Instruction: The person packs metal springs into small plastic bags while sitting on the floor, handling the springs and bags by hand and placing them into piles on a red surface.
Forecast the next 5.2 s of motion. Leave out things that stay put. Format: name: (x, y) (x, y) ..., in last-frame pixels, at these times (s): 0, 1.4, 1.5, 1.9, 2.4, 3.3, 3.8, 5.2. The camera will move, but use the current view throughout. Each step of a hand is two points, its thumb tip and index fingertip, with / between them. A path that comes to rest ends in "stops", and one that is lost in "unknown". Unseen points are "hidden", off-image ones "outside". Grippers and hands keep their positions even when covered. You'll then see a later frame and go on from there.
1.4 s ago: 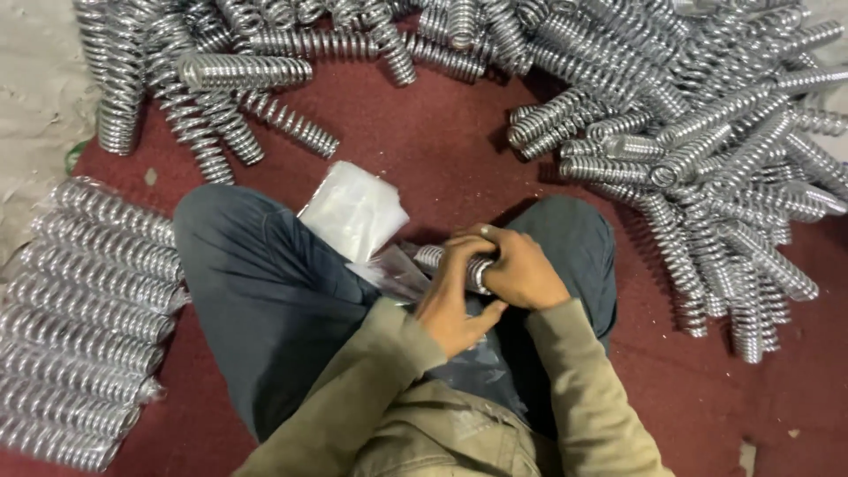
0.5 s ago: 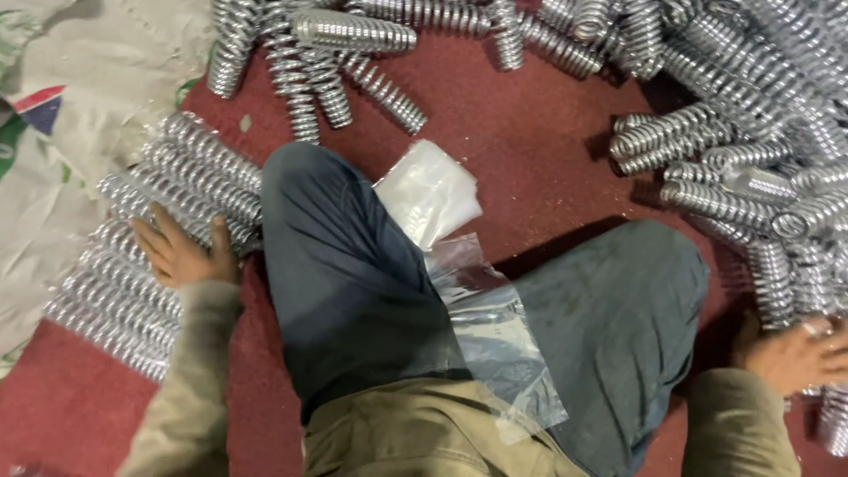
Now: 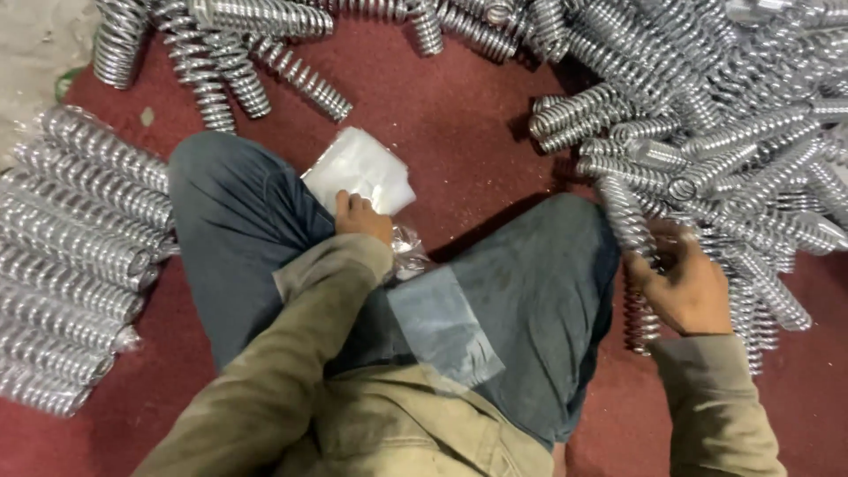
metal spring: (628, 223) (442, 240) (442, 240) (442, 240) (442, 240) (452, 268) (432, 261) (53, 230)
clear plastic bag: (437, 318) (464, 377) (454, 381) (423, 370) (433, 279) (452, 271) (433, 259) (53, 230)
metal spring: hidden (641, 276) (641, 276) (641, 276) (641, 276) (641, 276) (641, 276) (447, 198)
left hand: (383, 236)/(379, 238) (399, 328)/(453, 318) (449, 328)/(459, 299) (414, 275)/(416, 295) (406, 226)/(403, 221) (478, 255)/(473, 240) (430, 294)/(390, 251) (299, 150)/(299, 137)
right hand: (630, 258)/(651, 229) (510, 315)/(501, 326) (481, 315)/(495, 310) (463, 304)/(455, 302) (434, 235)/(433, 229) (449, 278)/(460, 286) (471, 279)/(449, 253) (428, 221)/(443, 200)

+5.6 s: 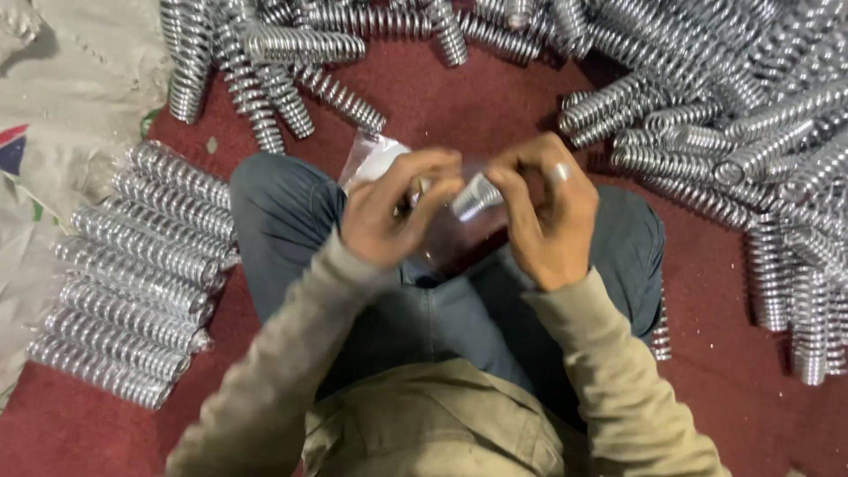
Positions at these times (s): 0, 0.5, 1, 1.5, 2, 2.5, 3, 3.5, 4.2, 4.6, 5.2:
metal spring: (477, 196) (477, 196) (477, 196) (469, 184) (474, 233) (458, 242) (86, 316) (121, 312) stops
clear plastic bag: (457, 225) (475, 340) (479, 211) (472, 166) (479, 238) (463, 244) (86, 316) (121, 312) stops
metal spring: (661, 331) (661, 331) (661, 331) (661, 331) (661, 331) (661, 331) (667, 345) (644, 225) (501, 224) stops
clear plastic bag: hidden hidden hidden hidden hidden hidden hidden hidden (452, 212) (490, 347) (461, 294)
left hand: (466, 186)/(463, 151) (469, 255)/(469, 281) (450, 198)/(447, 203) (474, 219)/(448, 189) (499, 236)/(508, 219) (466, 277)/(420, 233) (117, 311)/(46, 339) (352, 158)/(329, 168) (476, 210)/(444, 182) (499, 298)/(499, 290) (462, 219)/(454, 227)
right hand: (489, 164)/(493, 160) (497, 254)/(499, 268) (474, 209)/(480, 201) (466, 235)/(474, 212) (476, 260)/(467, 256) (498, 273)/(478, 238) (667, 305)/(669, 297) (633, 274)/(671, 282) (481, 202)/(502, 190) (531, 288)/(536, 295) (517, 221)/(513, 218)

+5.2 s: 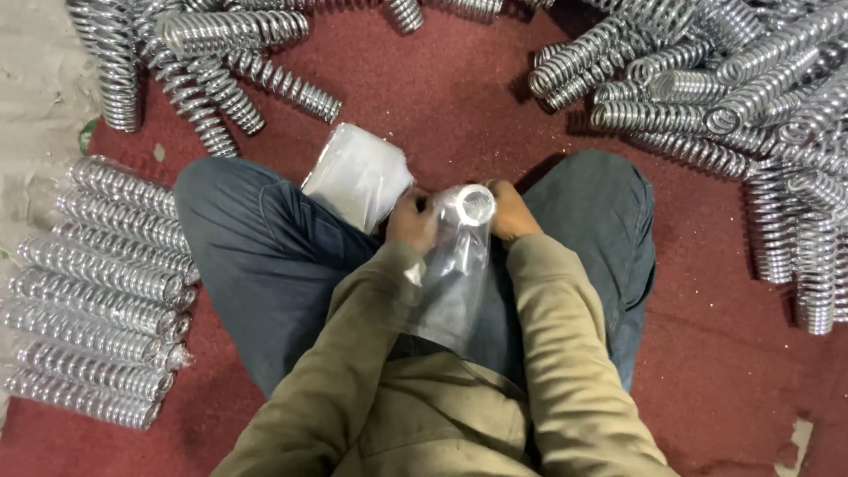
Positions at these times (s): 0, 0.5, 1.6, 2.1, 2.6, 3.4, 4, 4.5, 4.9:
metal spring: (466, 205) (466, 233) (460, 218) (66, 329) (105, 282) stops
clear plastic bag: (448, 272) (476, 228) (474, 214) (83, 323) (105, 282) stops
clear plastic bag: hidden hidden hidden hidden hidden hidden (316, 161) (415, 201) (470, 240)
left hand: (437, 196)/(431, 204) (455, 244)/(456, 191) (445, 250)/(411, 189) (125, 338)/(23, 357) outside (400, 164)/(384, 135) (308, 167)/(312, 162) (370, 173)/(395, 153) (454, 194)/(454, 184)
right hand: (494, 194)/(491, 191) (477, 214)/(477, 197) (466, 218)/(462, 192) (656, 305)/(674, 300) unknown

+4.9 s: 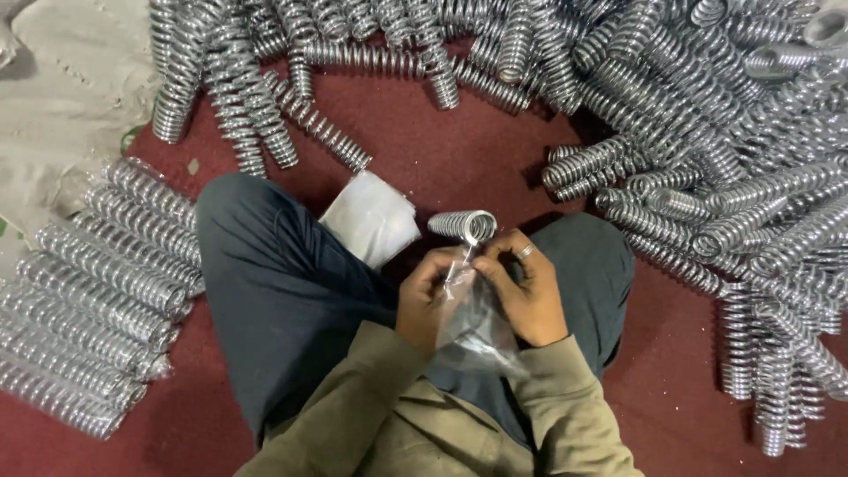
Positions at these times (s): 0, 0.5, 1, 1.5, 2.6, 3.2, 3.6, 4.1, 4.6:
metal spring: (462, 225) (462, 225) (462, 225) (420, 190) (101, 214) (115, 249) stops
clear plastic bag: (474, 318) (457, 269) (424, 233) (424, 173) (109, 212) (115, 249) stops
metal spring: (321, 127) (321, 127) (321, 127) (321, 127) (321, 127) (370, 124) (452, 216) stops
clear plastic bag: hidden hidden hidden hidden hidden hidden (342, 185) (454, 357) (430, 322)
left hand: (466, 272)/(467, 262) (421, 203)/(427, 212) (418, 216)/(410, 213) (443, 241)/(417, 214) (204, 271)/(169, 220) (251, 217)/(234, 195) (326, 184)/(324, 184) (439, 269)/(454, 255) (438, 241)/(446, 237)
right hand: (480, 256)/(490, 255) (474, 194)/(472, 206) (454, 222)/(462, 220) (421, 281)/(444, 218) (387, 248)/(392, 219) (369, 185)/(384, 159) (425, 237)/(432, 211) (528, 252)/(507, 257) (475, 251)/(475, 254)

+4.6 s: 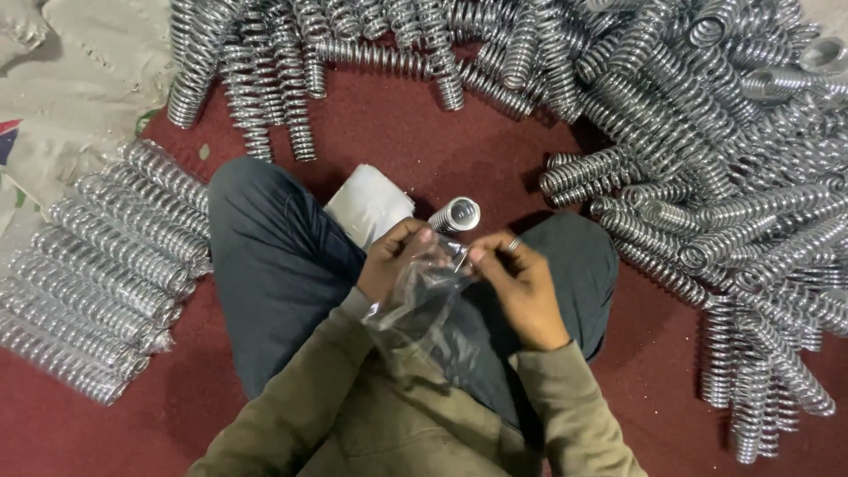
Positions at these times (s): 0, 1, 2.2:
metal spring: (454, 216) (439, 210) (166, 188)
clear plastic bag: (424, 311) (438, 200) (166, 187)
left hand: (437, 236)/(445, 232) (448, 253)/(426, 215) (219, 250)/(202, 193)
right hand: (470, 247)/(470, 250) (447, 255)/(446, 218) (566, 211)/(553, 164)

